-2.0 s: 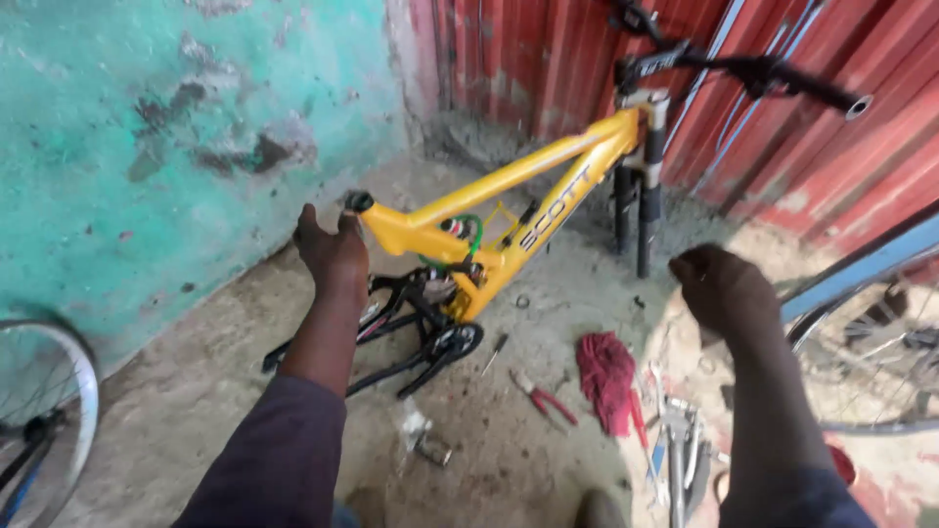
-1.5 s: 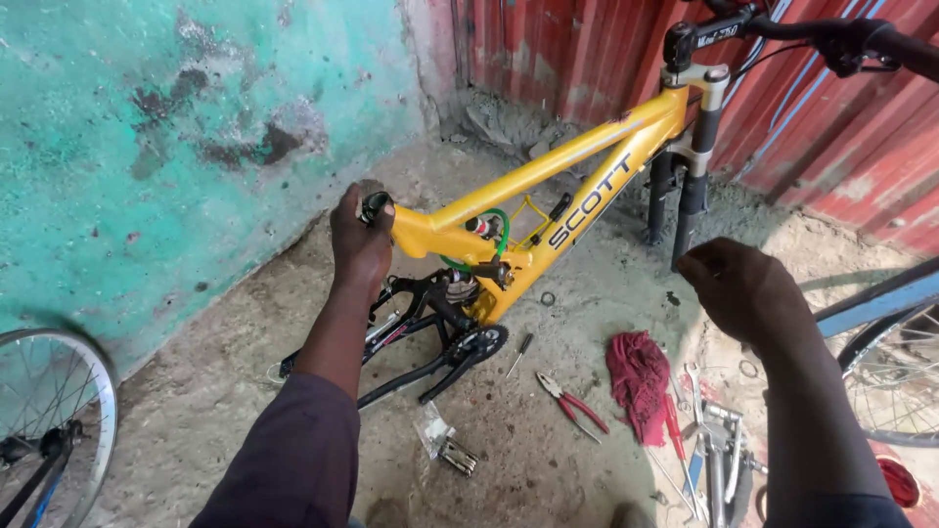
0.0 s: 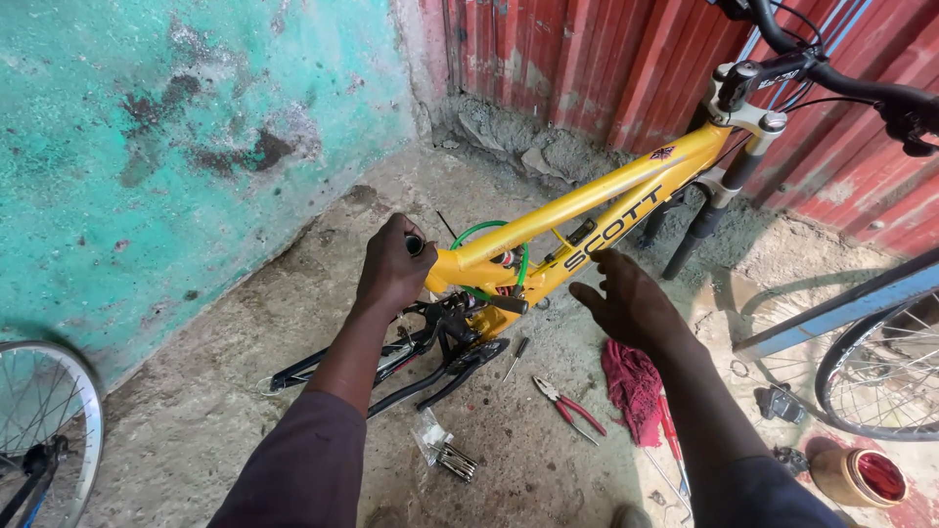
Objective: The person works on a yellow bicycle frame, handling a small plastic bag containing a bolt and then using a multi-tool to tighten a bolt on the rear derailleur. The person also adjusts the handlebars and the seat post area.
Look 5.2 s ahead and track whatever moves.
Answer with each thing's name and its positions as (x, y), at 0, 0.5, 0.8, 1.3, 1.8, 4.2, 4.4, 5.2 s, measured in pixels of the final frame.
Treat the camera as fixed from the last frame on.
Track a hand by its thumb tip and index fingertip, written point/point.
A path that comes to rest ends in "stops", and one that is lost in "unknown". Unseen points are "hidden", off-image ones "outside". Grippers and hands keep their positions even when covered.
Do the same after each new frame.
yellow Scott bicycle frame: (569, 239) (567, 225) (570, 227) (559, 228) (564, 236) (493, 250) stops
black quick-release seat clamp: (414, 245) (402, 238) (408, 242) (403, 246) (402, 247) (287, 260) (299, 252) (304, 251)
left hand: (430, 248)/(419, 244) (426, 240)/(409, 236) (434, 236)/(418, 246) (429, 238)/(414, 243) (423, 246)/(408, 247) (321, 263)/(301, 248) (313, 253)/(301, 236) (323, 246)/(302, 254)
right hand: (572, 284)/(594, 257) (602, 283)/(625, 263) (660, 246)/(676, 228) (872, 179)/outside (909, 208)/(924, 201) unknown

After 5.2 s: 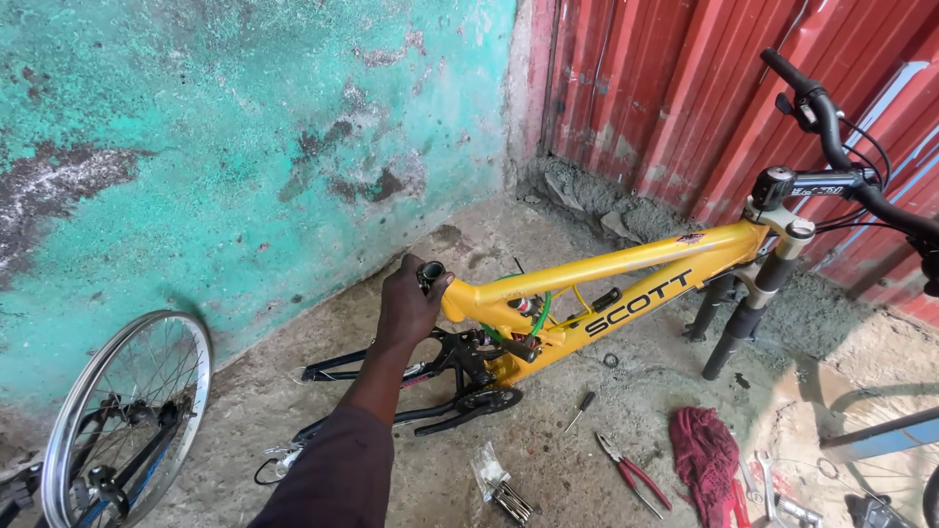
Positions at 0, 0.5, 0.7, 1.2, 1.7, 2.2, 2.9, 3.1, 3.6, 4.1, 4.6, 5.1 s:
yellow Scott bicycle frame: (594, 293) (586, 310) (583, 309) (574, 315) (552, 322) stops
black quick-release seat clamp: (431, 273) (429, 288) (424, 293) (424, 307) (425, 309) (420, 303) (420, 310) (418, 314) (421, 304) stops
left hand: (449, 271)/(428, 275) (447, 298)/(425, 289) (440, 299)/(420, 291) (417, 328)/(406, 311) (422, 332)/(408, 305) (402, 302)/(412, 295) (398, 324)/(409, 295) (418, 330)/(416, 302) (410, 301)/(414, 296) stops

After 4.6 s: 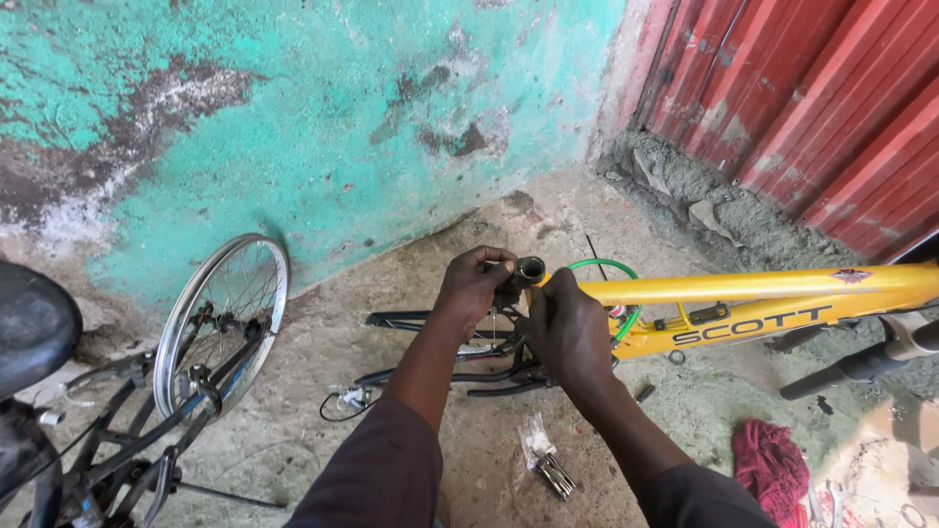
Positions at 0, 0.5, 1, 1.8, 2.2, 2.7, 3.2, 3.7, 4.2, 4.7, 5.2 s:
yellow Scott bicycle frame: (671, 312) (671, 312) (681, 322) (676, 321) (676, 310) (688, 313) (693, 313) (679, 308) stops
black quick-release seat clamp: (530, 270) (529, 271) (534, 286) (533, 283) (529, 271) (518, 281) (506, 290) (527, 267) (533, 263) stops
left hand: (511, 262)/(514, 258) (511, 264)/(512, 260) (519, 279)/(517, 273) (515, 274)/(518, 270) (516, 266)/(519, 262) (511, 260)/(517, 264) (468, 226)/(520, 262) (485, 244)/(517, 252) (486, 240)/(517, 251) (567, 235)/(520, 252) (521, 237)/(517, 259)
right hand: (538, 288)/(549, 299) (527, 309)/(516, 317) (479, 318)/(473, 326) (555, 314)/(550, 326) (515, 329)/(529, 336) (509, 310)/(514, 280) (499, 304)/(513, 286) (512, 290)/(541, 257) (553, 292)/(554, 257) (553, 299)/(549, 258) (539, 302)/(556, 264)

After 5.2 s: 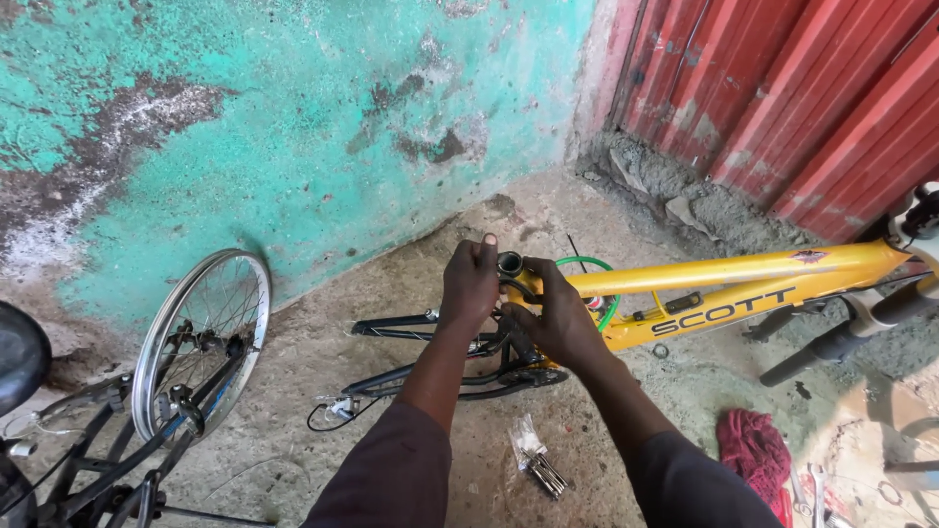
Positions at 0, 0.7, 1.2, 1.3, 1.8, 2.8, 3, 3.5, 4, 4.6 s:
yellow Scott bicycle frame: (650, 301) (655, 302) (661, 308) (661, 307) (649, 307) (652, 307) (653, 304) (660, 309) (651, 307) (670, 301)
black quick-release seat clamp: (508, 265) (511, 268) (518, 275) (518, 273) (504, 273) (511, 271) (513, 270) (525, 275) (509, 277) (509, 274)
left hand: (492, 241)/(491, 263) (499, 266)/(500, 255) (500, 275)/(499, 264) (501, 275)/(500, 264) (496, 269)/(496, 260) (494, 267)/(495, 260) (496, 266)/(498, 259) (518, 304)/(511, 261) (516, 295)/(509, 268) (518, 278)/(509, 255)
right hand: (512, 304)/(528, 266) (518, 292)/(509, 309) (497, 299)/(485, 313) (499, 296)/(487, 312) (504, 301)/(518, 338) (510, 317)/(520, 322) (513, 316)/(522, 320) (535, 308)/(536, 311) (535, 284)/(540, 287) (599, 298)/(609, 273)

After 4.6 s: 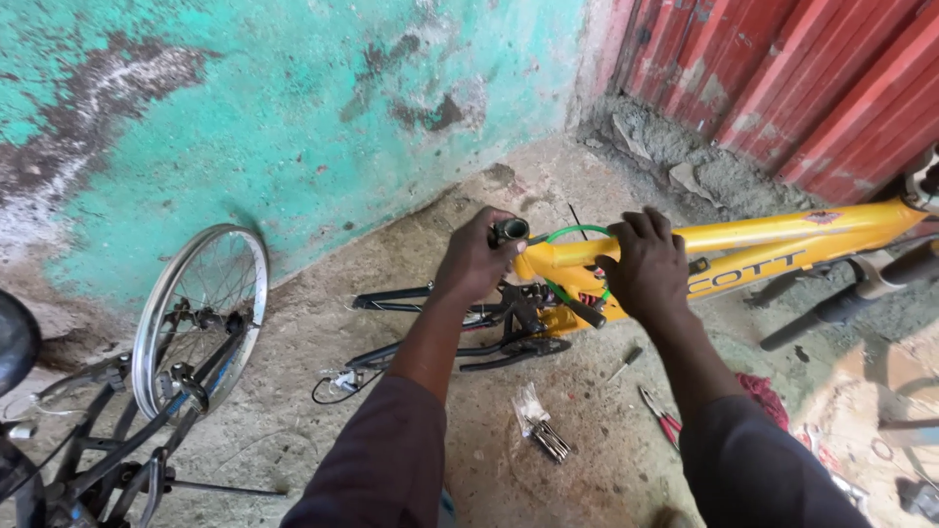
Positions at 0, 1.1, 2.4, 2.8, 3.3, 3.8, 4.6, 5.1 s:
yellow Scott bicycle frame: (675, 264) (651, 271) (657, 248) (656, 256) (658, 260) (610, 256) (572, 241) (599, 204)
black quick-release seat clamp: (511, 230) (664, 211) stops
left hand: (518, 244)/(509, 219) (572, 263)/(560, 258) (615, 254)/(614, 246) (611, 235)/(634, 253) (609, 234)/(624, 236) (559, 210)/(580, 214) (553, 216)/(553, 216) (585, 319)/(567, 306)
right hand: (601, 263)/(612, 236) outside outside outside outside outside outside outside

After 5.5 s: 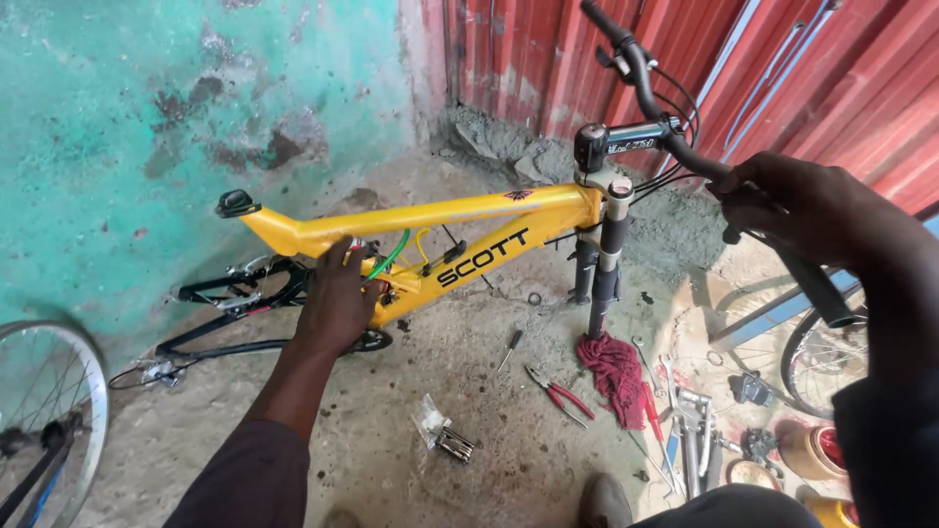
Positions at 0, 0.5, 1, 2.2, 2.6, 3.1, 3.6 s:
short black tube: hidden hidden hidden outside outside outside (676, 457)
left hand: (376, 291)/(364, 253) (393, 273)/(372, 237) (396, 276)/(374, 239) (565, 305)/(568, 258) (661, 375)/(677, 336) (591, 385)/(586, 391) (473, 314)/(470, 296)
right hand: (738, 218)/(728, 195) (744, 212)/(726, 199) (766, 222)/(774, 210) (875, 286)/(853, 219) outside outside (660, 465)/(652, 447)

